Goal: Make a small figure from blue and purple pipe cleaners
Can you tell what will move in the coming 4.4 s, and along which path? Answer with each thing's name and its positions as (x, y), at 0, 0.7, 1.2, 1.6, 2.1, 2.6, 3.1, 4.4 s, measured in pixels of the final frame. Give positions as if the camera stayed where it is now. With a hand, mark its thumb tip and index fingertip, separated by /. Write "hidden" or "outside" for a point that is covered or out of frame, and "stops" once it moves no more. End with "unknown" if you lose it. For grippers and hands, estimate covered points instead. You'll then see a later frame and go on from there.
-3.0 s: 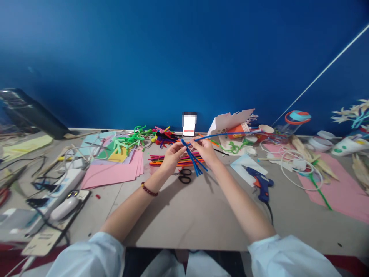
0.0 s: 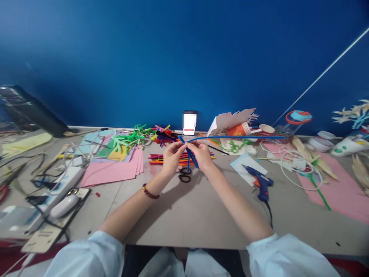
long blue pipe cleaner: (234, 138) (221, 153) (227, 150) (227, 147) (229, 155) (229, 171) (230, 156) (195, 201)
folded blue pipe cleaner bundle: (189, 153) (184, 156) (186, 155) (186, 156) (179, 156) (177, 158) (178, 156) (182, 163)
left hand: (187, 145)/(185, 144) (185, 144)/(184, 144) (186, 145)/(186, 145) (185, 145)/(186, 145) (181, 141)/(179, 145) (181, 141)/(177, 146) (180, 138)/(182, 141) (189, 150)/(190, 153)

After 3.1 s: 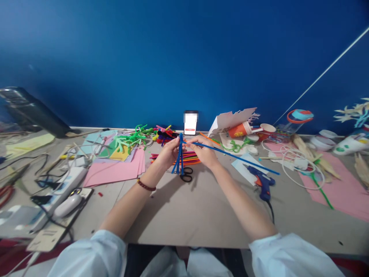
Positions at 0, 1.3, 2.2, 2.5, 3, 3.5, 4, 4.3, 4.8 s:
long blue pipe cleaner: (232, 155) (198, 200) (148, 152) (160, 186) (188, 195) (173, 191) (174, 195) (200, 199) (176, 199)
folded blue pipe cleaner bundle: (180, 155) (184, 162) (187, 155) hidden hidden hidden hidden hidden hidden
left hand: (182, 138)/(184, 141) (191, 150)/(191, 153) (189, 148)/(191, 157) (187, 151)/(191, 147) (184, 150)/(188, 144) (185, 151)/(189, 145) stops

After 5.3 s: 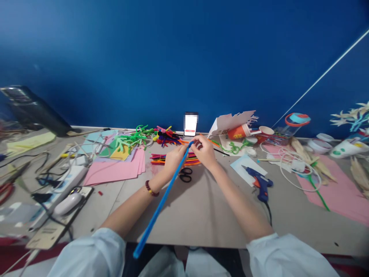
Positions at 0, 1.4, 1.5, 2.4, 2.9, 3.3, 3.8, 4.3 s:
long blue pipe cleaner: (167, 192) (146, 144) (145, 142) (168, 161) (140, 145) (148, 128) (148, 165) (152, 120)
left hand: (186, 152)/(189, 146) (187, 151)/(188, 158) (189, 150)/(188, 158) (183, 149)/(186, 152) (181, 148)/(183, 149) (186, 148)/(189, 151) (185, 147)/(186, 150) (181, 149)/(181, 152)
right hand: (194, 145)/(191, 143) (193, 145)/(190, 142) (193, 145)/(192, 141) (186, 147)/(183, 143) (187, 150)/(182, 143) (189, 147)/(186, 144) (189, 147)/(184, 142) (185, 148)/(181, 141)

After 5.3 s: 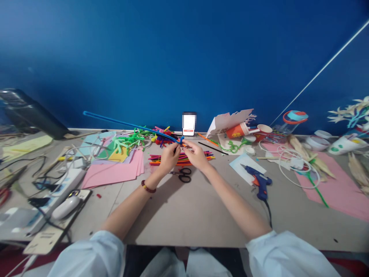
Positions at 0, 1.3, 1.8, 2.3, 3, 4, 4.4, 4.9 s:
long blue pipe cleaner: (138, 127) (144, 142) (143, 163) (143, 123) (139, 125) (174, 127) stops
left hand: (179, 147)/(179, 153) (178, 147)/(180, 148) (180, 147)/(182, 148) (178, 148)/(181, 152) (178, 148)/(182, 150) (187, 151)/(185, 157) stops
right hand: (184, 148)/(180, 140) (184, 152)/(178, 141) (185, 151)/(179, 140) (184, 153)/(178, 141) (183, 155)/(177, 142) (189, 144)/(188, 148) (188, 148)/(187, 151) (186, 147)/(186, 150)

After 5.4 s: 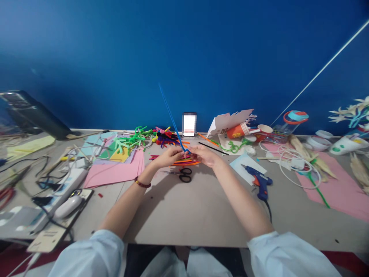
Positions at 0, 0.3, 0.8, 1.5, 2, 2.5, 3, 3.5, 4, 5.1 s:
long blue pipe cleaner: (173, 122) (168, 121) (174, 132) (178, 116) (179, 115) (176, 117) (174, 125) (175, 126) (172, 132) (160, 185)
left hand: (186, 153)/(184, 159) (184, 152)/(182, 158) (187, 150)/(184, 157) (185, 152)/(181, 158) (185, 152)/(179, 157) (184, 151)/(181, 157) (187, 148)/(185, 156) (187, 149)/(187, 155) (184, 146)/(186, 151) (181, 149)/(185, 145)
right hand: (187, 148)/(185, 154) (186, 147)/(185, 155) (190, 140)/(187, 149) (187, 148)/(187, 153) (188, 147)/(184, 154) (188, 147)/(188, 155) (189, 141)/(187, 152) (189, 142)/(186, 149) (192, 140)/(190, 143) (189, 144)/(190, 144)

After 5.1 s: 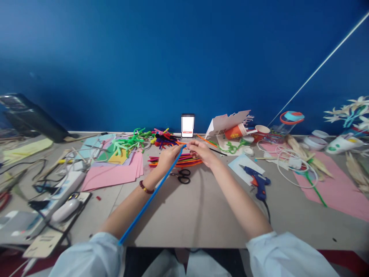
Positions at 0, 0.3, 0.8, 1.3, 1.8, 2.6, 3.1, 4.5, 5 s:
long blue pipe cleaner: (159, 187) (194, 200) (203, 201) (205, 204) (202, 190) (199, 194) (197, 193) (176, 129) (177, 139)
left hand: (179, 151)/(184, 146) (180, 152)/(185, 147) (180, 153)/(185, 148) (180, 153)/(186, 148) (182, 153)/(186, 148) (185, 156)/(190, 152) (183, 152)/(187, 150) (189, 152)/(190, 157) (185, 148)/(187, 152)
right hand: (187, 146)/(188, 146) (187, 148)/(187, 147) (191, 150)/(190, 147) (191, 149)/(190, 149) (192, 151)/(189, 148) (194, 155)/(193, 154) (193, 152)/(191, 149) (196, 150)/(192, 151) (192, 145)/(187, 142)

